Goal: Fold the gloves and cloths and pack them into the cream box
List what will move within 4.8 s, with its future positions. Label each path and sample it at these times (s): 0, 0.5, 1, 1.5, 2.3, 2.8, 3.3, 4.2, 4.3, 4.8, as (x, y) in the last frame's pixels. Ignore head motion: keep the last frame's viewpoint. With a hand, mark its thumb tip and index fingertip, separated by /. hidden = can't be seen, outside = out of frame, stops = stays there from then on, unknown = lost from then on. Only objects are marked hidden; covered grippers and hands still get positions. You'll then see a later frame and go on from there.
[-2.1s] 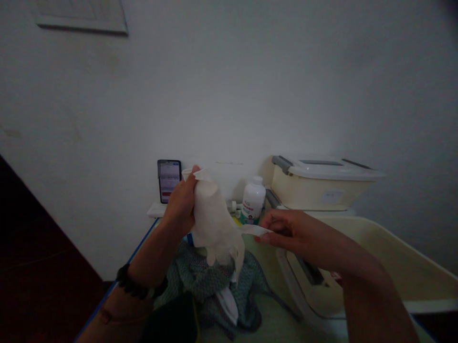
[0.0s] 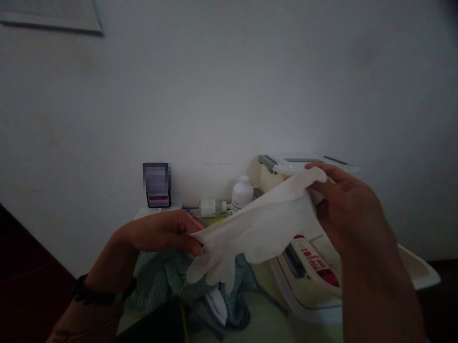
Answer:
white latex glove: (259, 229) (232, 262) (230, 250) (228, 255) (227, 253) (229, 253) (227, 259) (226, 276) (226, 278) (229, 280)
left hand: (206, 252)/(206, 268) (228, 230)/(225, 216) (218, 237)/(219, 202) (209, 219)/(207, 214) (225, 207)/(216, 204) (223, 216)/(222, 203) (222, 221)/(221, 219) (214, 242)/(222, 233) (214, 242)/(220, 238) (211, 252)/(220, 250)
right hand: (303, 177)/(300, 170) (229, 216)/(229, 217) (249, 204)/(249, 194) (257, 217)/(261, 218) (241, 206)/(248, 203) (235, 206)/(241, 204) (231, 219)/(229, 219) (241, 247)/(235, 240) (242, 249)/(236, 240) (245, 243)/(238, 237)

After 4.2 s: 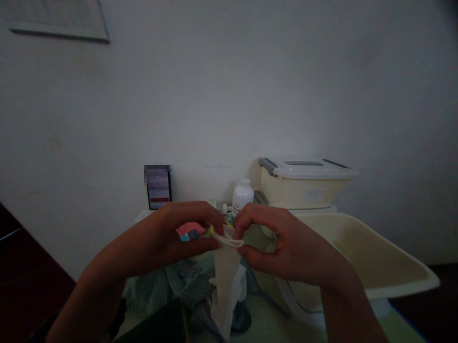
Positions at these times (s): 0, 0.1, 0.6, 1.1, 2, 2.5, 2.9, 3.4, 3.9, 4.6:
white latex glove: (228, 278) (228, 280) (230, 281) (231, 279) (233, 264) (237, 260) (238, 239) (258, 233) (271, 221) (239, 246)
left hand: (216, 244)/(223, 236) (216, 244)/(222, 240) (213, 254)/(222, 252) (216, 245)/(220, 242) (223, 224)/(223, 202) (243, 233)/(236, 210) (248, 243)/(246, 210) (243, 266)/(252, 259) (221, 276)/(222, 278) (231, 205)/(224, 201)
right hand: (242, 249)/(236, 242) (243, 251)/(237, 242) (247, 246)/(239, 239) (245, 243)/(240, 237) (235, 223)/(237, 218) (246, 204)/(246, 199) (259, 187)/(265, 183) (298, 171)/(304, 170) (323, 166)/(332, 165) (230, 215)/(230, 201)

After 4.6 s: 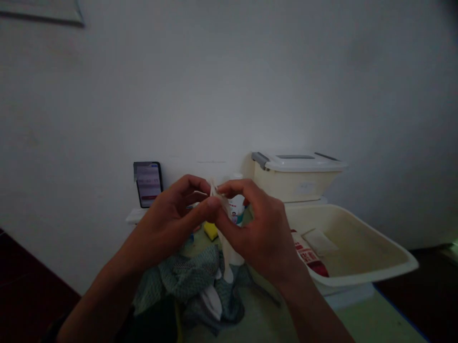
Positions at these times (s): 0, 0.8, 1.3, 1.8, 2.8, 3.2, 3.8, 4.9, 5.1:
white latex glove: (229, 240) (219, 229) (226, 227) (228, 232) (238, 223) (221, 215) (201, 208) (190, 198) (189, 204)
left hand: (220, 199)/(213, 196) (213, 205)/(212, 194) (211, 195)/(207, 194) (218, 208)/(203, 178) (237, 256)/(239, 251) (226, 223)/(220, 236) (193, 194)/(204, 193) (185, 177)/(198, 173) (186, 180)/(200, 177)
right hand: (220, 209)/(220, 195) (228, 199)/(227, 183) (235, 199)/(224, 185) (234, 197)/(243, 190) (258, 174)/(263, 165) (247, 186)/(248, 162) (232, 226)/(221, 229) (224, 224)/(208, 228) (235, 230)/(219, 236)

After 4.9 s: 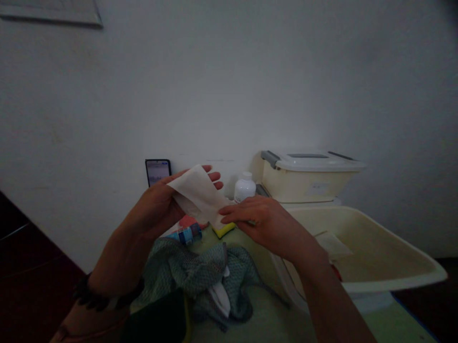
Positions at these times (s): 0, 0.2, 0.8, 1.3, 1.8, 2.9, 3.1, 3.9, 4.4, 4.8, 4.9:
white latex glove: (200, 194) (199, 201) (203, 213) (209, 219) (210, 217) (220, 226) (223, 219) (220, 228) (236, 214) (233, 215) (230, 220)
left hand: (196, 174)/(209, 170) (196, 176)/(211, 174) (212, 196)/(224, 189) (213, 205)/(229, 193) (214, 207)/(220, 196) (214, 208)/(220, 198) (214, 207)/(224, 197) (221, 198)/(225, 203) (233, 239)/(244, 215) (228, 237)/(239, 209) (222, 234)/(234, 207)
right hand: (233, 222)/(218, 225) (245, 228)/(229, 233) (223, 205)/(218, 200) (222, 205)/(223, 201) (226, 204)/(227, 204) (229, 200)/(230, 196) (230, 197)/(233, 195) (230, 196)/(232, 199) (250, 178)/(251, 183) (244, 186)/(245, 189) (237, 194)/(238, 196)

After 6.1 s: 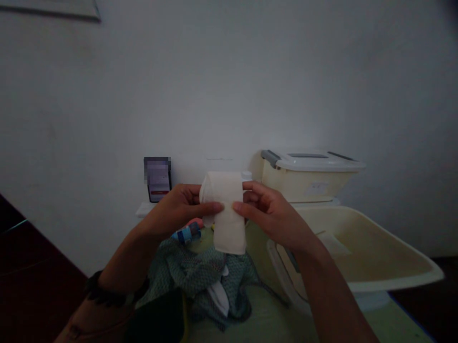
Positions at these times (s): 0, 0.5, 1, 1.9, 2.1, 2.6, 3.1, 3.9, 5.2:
white latex glove: (226, 210) (222, 221) (214, 213) (221, 214) (223, 216) (219, 212) (218, 209) (223, 210) (220, 203)
left hand: (223, 210)/(222, 214) (219, 211)/(223, 199) (215, 207)/(216, 190) (213, 202)/(221, 198) (211, 201)/(226, 202) (216, 203)/(221, 194) (216, 204)/(221, 195) (220, 203)/(225, 197) (220, 195)/(220, 203)
right hand: (233, 205)/(230, 195) (238, 206)/(225, 203) (237, 207)/(229, 193) (233, 207)/(235, 196) (237, 201)/(236, 195) (235, 201)/(235, 190) (242, 202)/(222, 194) (241, 200)/(223, 192) (227, 202)/(230, 188)

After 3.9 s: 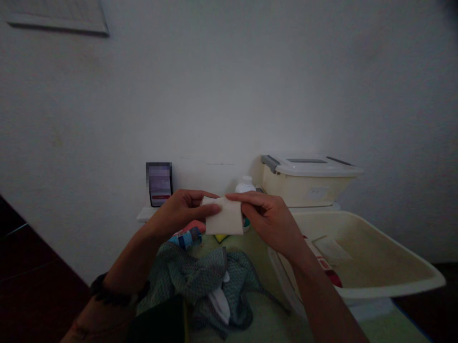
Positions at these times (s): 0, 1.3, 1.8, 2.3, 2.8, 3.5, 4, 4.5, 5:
white latex glove: (224, 215) (221, 209) (217, 204) (213, 199) (216, 200) (220, 199) (222, 200) (223, 196) (220, 192)
left hand: (221, 209)/(226, 203) (221, 200)/(221, 209) (217, 192)/(216, 197) (211, 186)/(210, 193) (221, 189)/(215, 191) (211, 183)/(212, 178) (220, 196)/(220, 186) (218, 188)/(217, 169) (222, 199)/(219, 181)
right hand: (242, 206)/(224, 197) (228, 208)/(231, 194) (223, 215)/(220, 198) (229, 210)/(216, 198) (227, 209)/(220, 199) (227, 207)/(223, 201) (228, 205)/(225, 198) (229, 201)/(231, 192) (230, 216)/(225, 191)

